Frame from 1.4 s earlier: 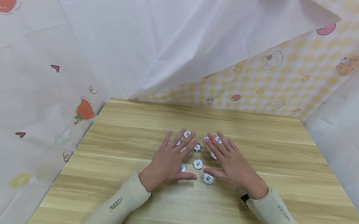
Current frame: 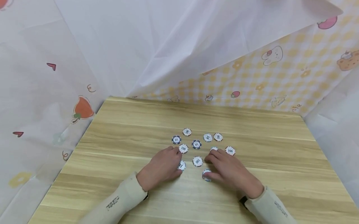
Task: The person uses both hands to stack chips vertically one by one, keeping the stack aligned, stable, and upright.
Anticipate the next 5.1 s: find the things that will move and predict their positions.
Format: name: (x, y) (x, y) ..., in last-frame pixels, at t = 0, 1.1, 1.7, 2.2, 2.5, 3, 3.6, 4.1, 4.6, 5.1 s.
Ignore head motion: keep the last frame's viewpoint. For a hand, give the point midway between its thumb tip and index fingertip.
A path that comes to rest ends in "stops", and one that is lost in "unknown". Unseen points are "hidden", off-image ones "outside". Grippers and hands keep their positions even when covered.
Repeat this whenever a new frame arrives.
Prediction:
white and light blue 10 poker chip: (182, 166) (186, 163) (192, 161) (195, 160) stops
left hand: (177, 166) (180, 166) (185, 163) (190, 163) (191, 163) (193, 163) (194, 162) (188, 164) stops
right hand: (202, 169) (201, 162) (202, 163) (202, 162) (202, 162) (203, 162) (203, 162) (205, 164) (206, 173) (206, 177)

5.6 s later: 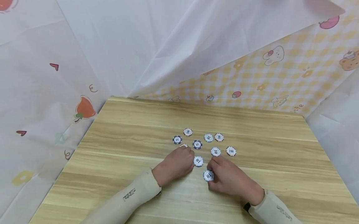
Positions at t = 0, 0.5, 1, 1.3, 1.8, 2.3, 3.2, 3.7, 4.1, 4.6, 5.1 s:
white and light blue 10 poker chip: (209, 175) (209, 174) (209, 172) (208, 170) (207, 168) (204, 165) (199, 161) stops
right hand: (208, 178) (208, 177) (208, 174) (207, 173) (206, 170) (203, 167) (198, 163) (198, 163) (197, 162) (200, 163) (209, 166)

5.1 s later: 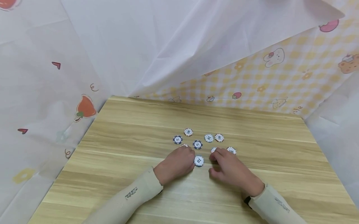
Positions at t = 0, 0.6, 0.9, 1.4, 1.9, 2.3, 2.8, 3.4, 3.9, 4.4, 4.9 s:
white and light blue 10 poker chip: (214, 151) (214, 151) (214, 151) (216, 152) (216, 152) (216, 152) (215, 152) (213, 153) (211, 154) (209, 155) (205, 158)
right hand: (209, 166) (217, 160) (217, 158) (215, 156) (215, 156) (215, 156) (214, 156) (212, 156) (210, 157) (208, 158) (204, 160)

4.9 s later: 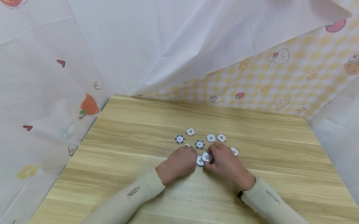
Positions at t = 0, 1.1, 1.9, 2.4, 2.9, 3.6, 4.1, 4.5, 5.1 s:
right hand: (206, 160) (200, 163) (206, 161) (217, 160) (229, 159) (234, 157) (233, 154) (232, 155) (229, 154)

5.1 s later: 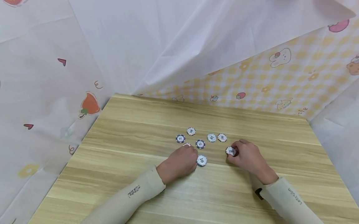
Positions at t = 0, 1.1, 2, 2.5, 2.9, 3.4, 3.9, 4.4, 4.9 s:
white and red 100 poker chip: (231, 151) (219, 153) (212, 156) (207, 158) (204, 158) stops
left hand: (192, 161) (192, 160) (191, 160) (191, 161) (192, 161) (192, 160) (191, 160) (191, 161) (184, 156)
right hand: (230, 154) (218, 155) (211, 158) (206, 159) (202, 161) (201, 161) (201, 162) stops

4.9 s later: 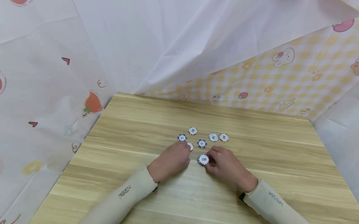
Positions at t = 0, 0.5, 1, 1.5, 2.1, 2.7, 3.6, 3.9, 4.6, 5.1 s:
white and red 100 poker chip: (190, 146) (190, 146) (190, 147) (190, 149) (190, 150) (192, 153) (198, 156) (200, 157) (203, 158) (204, 159)
left hand: (185, 156) (184, 148) (185, 149) (184, 152) (184, 153) (187, 156) (193, 159) (195, 160) (198, 161) (199, 160)

